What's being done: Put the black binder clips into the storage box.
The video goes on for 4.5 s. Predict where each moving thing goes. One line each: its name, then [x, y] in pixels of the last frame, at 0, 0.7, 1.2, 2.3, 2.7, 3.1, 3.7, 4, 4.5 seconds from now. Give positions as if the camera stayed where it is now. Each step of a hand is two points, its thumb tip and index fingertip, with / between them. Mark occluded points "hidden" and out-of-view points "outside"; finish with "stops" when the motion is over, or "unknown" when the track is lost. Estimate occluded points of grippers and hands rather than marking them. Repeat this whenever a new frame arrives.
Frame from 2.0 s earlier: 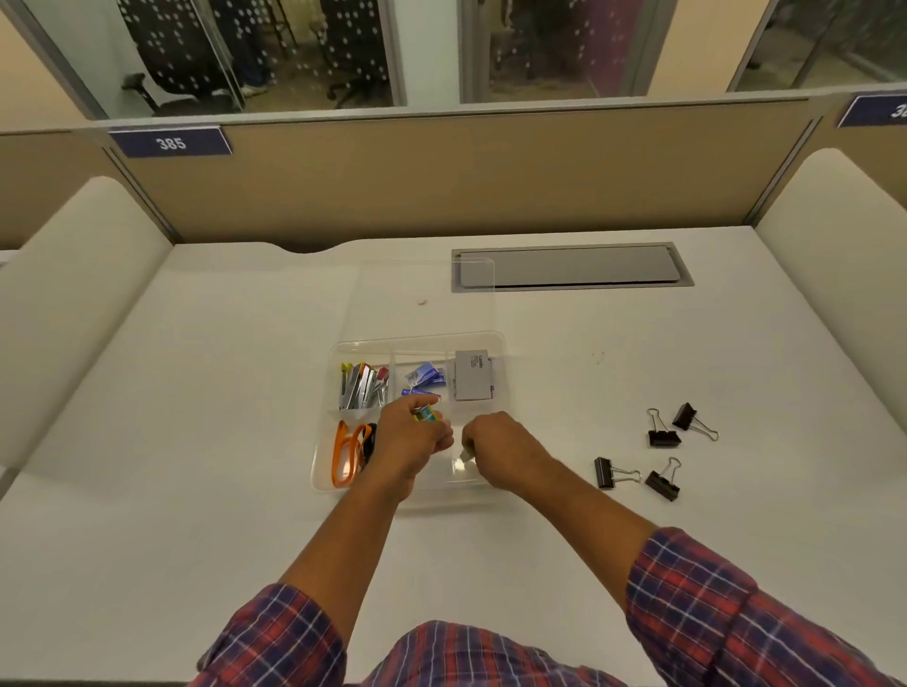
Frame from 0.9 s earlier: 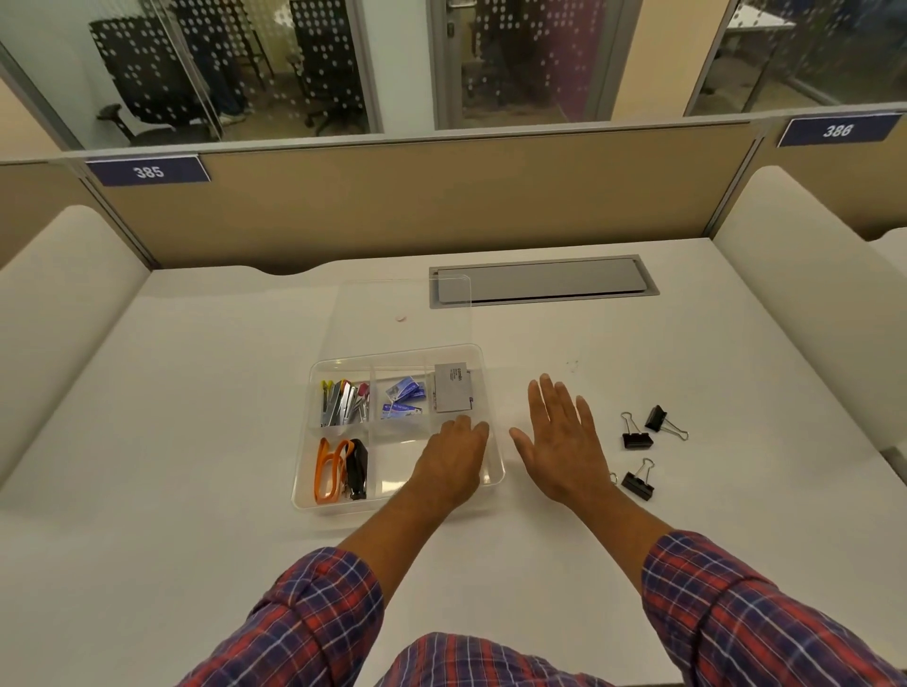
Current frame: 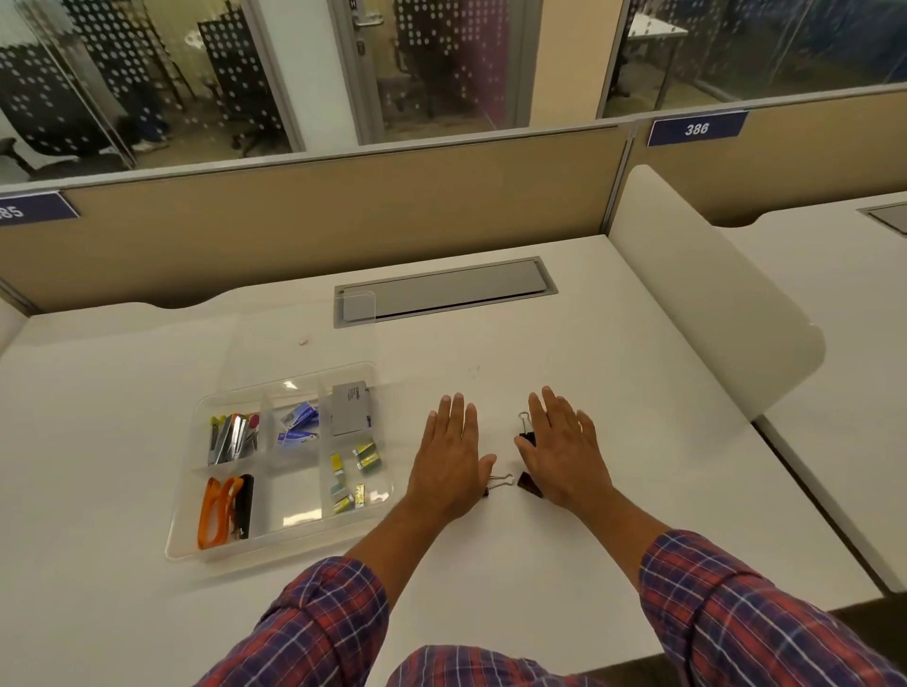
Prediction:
black binder clip: [489, 486] [497, 474] [472, 430] [497, 454] [433, 423] [294, 450] [231, 466] [263, 463] hidden
black binder clip: [529, 484] [529, 484] [529, 484] [507, 448] [443, 418] [303, 446] [244, 459] [272, 459] hidden
black binder clip: [527, 435] [527, 435] [562, 416] [559, 414] [492, 398] [343, 451] [283, 495] [281, 511] [281, 511]
black binder clip: [553, 414] [566, 409] [559, 401] [562, 402] [500, 393] [361, 444] [329, 463] [313, 473] [313, 473]
left hand: [493, 451]/[468, 403] [503, 479]/[498, 449] [472, 442]/[480, 425] [522, 450]/[515, 451] [449, 415]/[447, 417] [309, 438]/[311, 434] [247, 457]/[241, 442] [271, 462]/[266, 440] [307, 489]/[309, 467]
right hand: [522, 439]/[537, 399] [547, 445]/[544, 434] [563, 412]/[562, 391] [545, 424]/[556, 405] [470, 411]/[481, 401] [325, 476]/[336, 458] [283, 511]/[291, 481] [311, 459]/[312, 449] [340, 467]/[338, 459]

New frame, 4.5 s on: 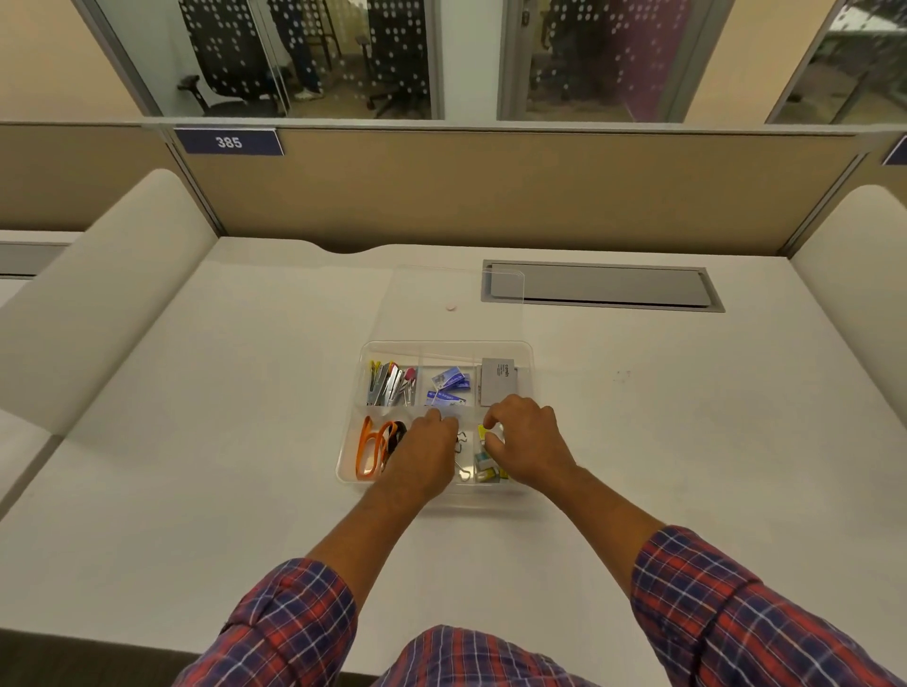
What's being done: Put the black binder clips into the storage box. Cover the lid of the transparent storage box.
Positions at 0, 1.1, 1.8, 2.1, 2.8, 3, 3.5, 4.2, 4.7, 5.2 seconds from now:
transparent plastic box lid: [451, 306] [451, 306] [454, 304] [455, 306] [443, 264] [441, 292] [444, 354] [445, 405] [449, 407] [449, 412]
left hand: [452, 447]/[455, 428] [455, 361]/[432, 312] [414, 290]/[391, 276] [391, 282]/[372, 275] [349, 257]/[366, 253] [352, 278]/[353, 276] [352, 333]/[360, 344] [350, 377]/[356, 398] [354, 382]/[362, 394] [371, 337]/[365, 358]
right hand: [486, 435]/[485, 427] [466, 362]/[490, 320] [504, 300]/[527, 301] [524, 306]/[523, 304] [535, 255]/[525, 260] [526, 277]/[527, 282] [531, 339]/[539, 331] [541, 385]/[543, 399] [544, 393]/[550, 407] [527, 330]/[527, 352]

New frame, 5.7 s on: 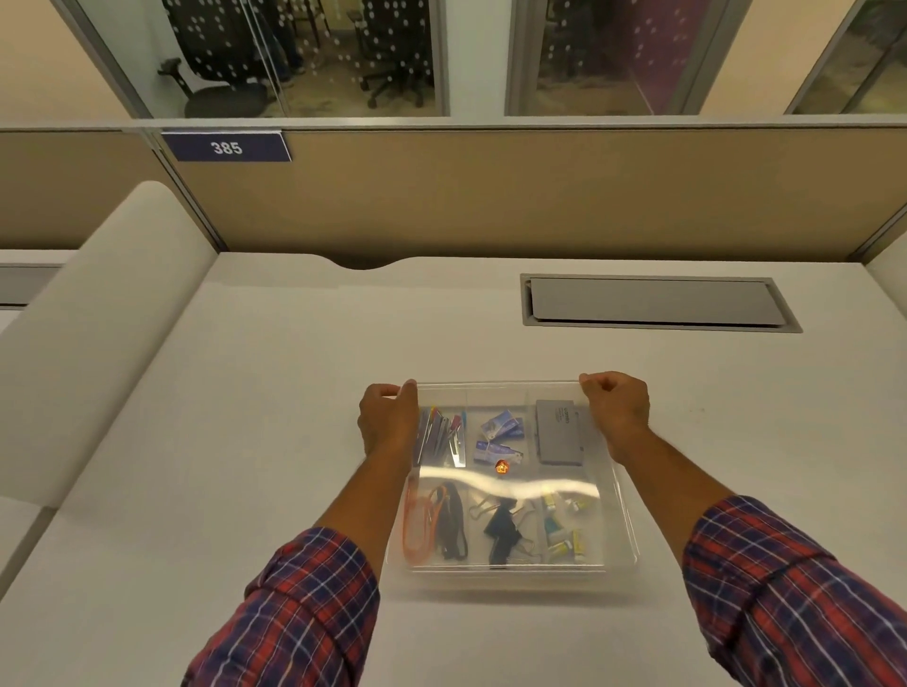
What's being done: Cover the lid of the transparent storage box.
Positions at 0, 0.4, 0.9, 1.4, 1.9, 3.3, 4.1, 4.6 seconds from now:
left hand: [409, 381]/[404, 391] [483, 408]/[474, 382] [493, 415]/[483, 378] [506, 423]/[491, 375] [460, 423]/[446, 384] [482, 506]/[453, 445] [473, 493]/[458, 437] [508, 429]/[486, 379]
right hand: [585, 376]/[583, 387] [515, 410]/[521, 380] [493, 417]/[502, 377] [529, 419]/[544, 378] [574, 439]/[596, 398] [525, 519]/[555, 469] [493, 500]/[517, 449] [550, 466]/[585, 421]

